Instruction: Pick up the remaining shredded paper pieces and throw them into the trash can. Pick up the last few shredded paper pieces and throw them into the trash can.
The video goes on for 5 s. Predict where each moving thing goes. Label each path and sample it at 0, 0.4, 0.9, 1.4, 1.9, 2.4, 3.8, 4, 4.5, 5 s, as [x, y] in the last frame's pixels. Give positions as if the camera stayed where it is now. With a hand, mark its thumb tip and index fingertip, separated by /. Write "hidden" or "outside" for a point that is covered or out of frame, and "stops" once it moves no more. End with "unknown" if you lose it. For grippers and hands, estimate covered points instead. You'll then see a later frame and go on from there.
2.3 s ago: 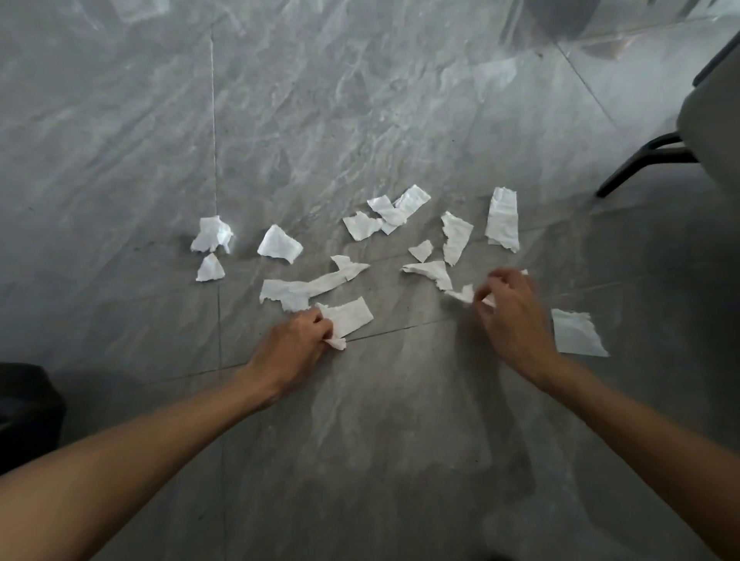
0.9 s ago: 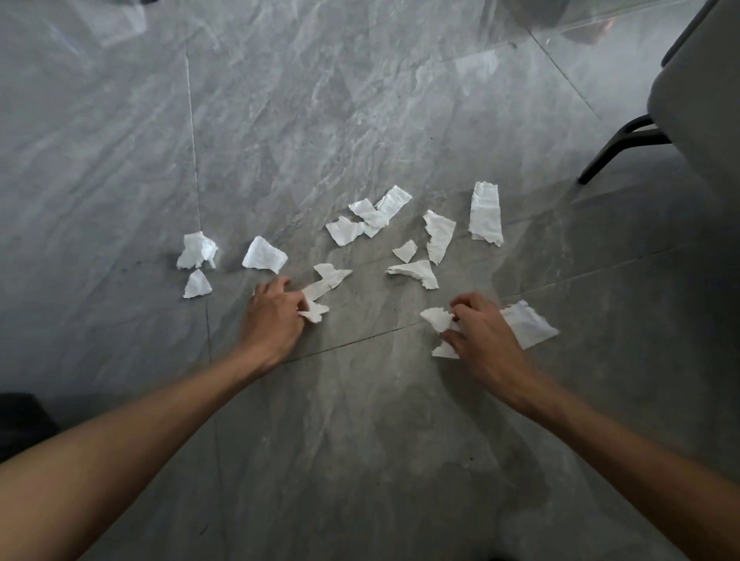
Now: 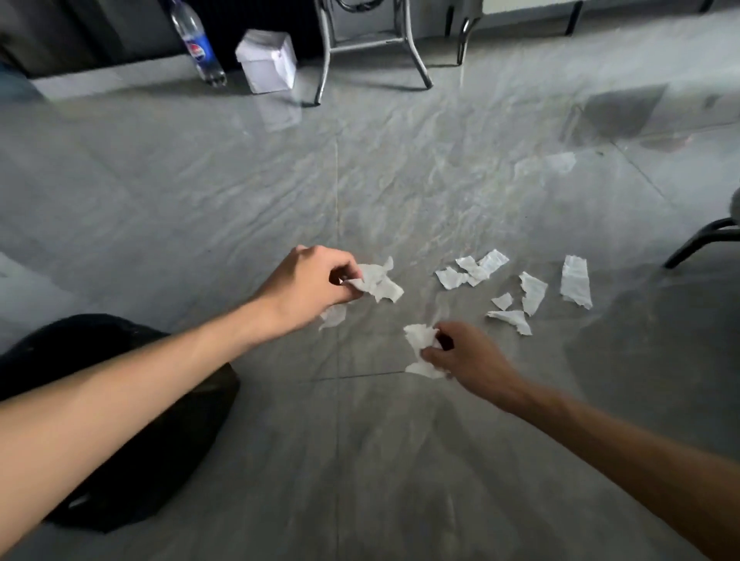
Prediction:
bunch of long white paper scraps: [372, 281] [126, 315] hidden hidden hidden hidden hidden hidden hidden hidden
bunch of wide white paper scraps: [423, 349] [232, 323] [69, 376] hidden hidden hidden hidden hidden hidden hidden
squarish white paper scrap: [387, 287] [387, 287] [387, 287] [387, 287] [387, 287] [387, 283] [414, 273] [349, 259] [92, 386] hidden
bunch of small white paper scraps: [516, 311] [516, 311] [516, 311] [516, 311] [516, 311] [491, 319] [472, 310] [405, 298] [142, 313] hidden
left hand: [353, 291]/[350, 286] [115, 342]/[105, 340] [45, 421]/[55, 387] [170, 324]/[189, 303] [402, 327]/[411, 318] [412, 308]/[409, 289] [426, 264]/[418, 265] [343, 254]/[336, 253] [89, 380]/[74, 382] [56, 347]/[71, 320]
right hand: [416, 350]/[426, 354] [220, 331]/[237, 331] [72, 373]/[82, 368] [274, 317]/[271, 311] [515, 330]/[511, 312] [499, 327]/[496, 326] [467, 307]/[469, 307] [402, 292]/[404, 295] [147, 307]/[150, 301] [123, 330]/[117, 318]

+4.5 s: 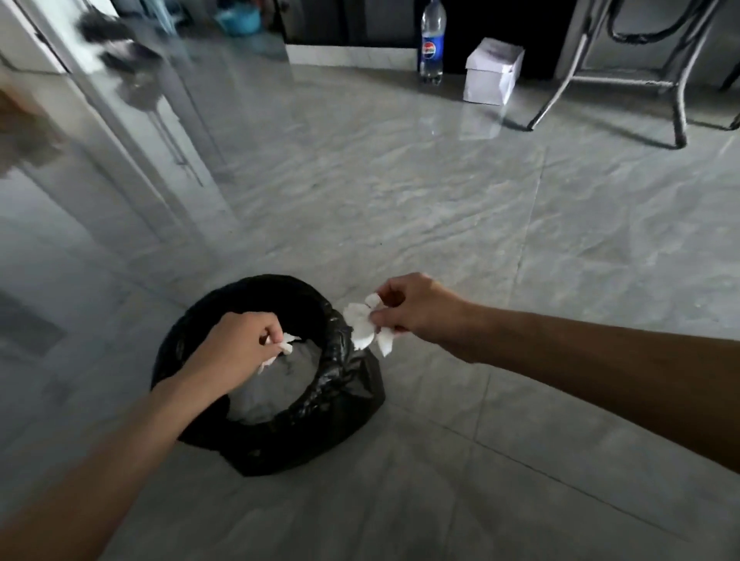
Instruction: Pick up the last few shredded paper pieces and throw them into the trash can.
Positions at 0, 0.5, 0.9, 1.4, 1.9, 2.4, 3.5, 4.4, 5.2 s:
pair of crumpled white paper scraps: [503, 333] [503, 333] [503, 333] [505, 329] [510, 332] [551, 357] hidden hidden hidden
overlapping white paper strips: [700, 404] [700, 404] [700, 404] [678, 395] [655, 400] [628, 414] [274, 332] hidden hidden
left hand: [287, 349]/[280, 349] [279, 312]/[296, 292] [473, 350]/[480, 332] [495, 359]/[495, 355] [505, 343]/[507, 344] [551, 357]/[558, 354] [248, 365]/[251, 335] [680, 425]/[682, 412] [692, 459]/[684, 448]
right hand: [369, 316]/[369, 308] [336, 323]/[328, 305] [535, 391]/[525, 385] [675, 406]/[693, 393] [652, 386]/[655, 388] [657, 418]/[652, 417] [295, 331]/[290, 322] outside outside

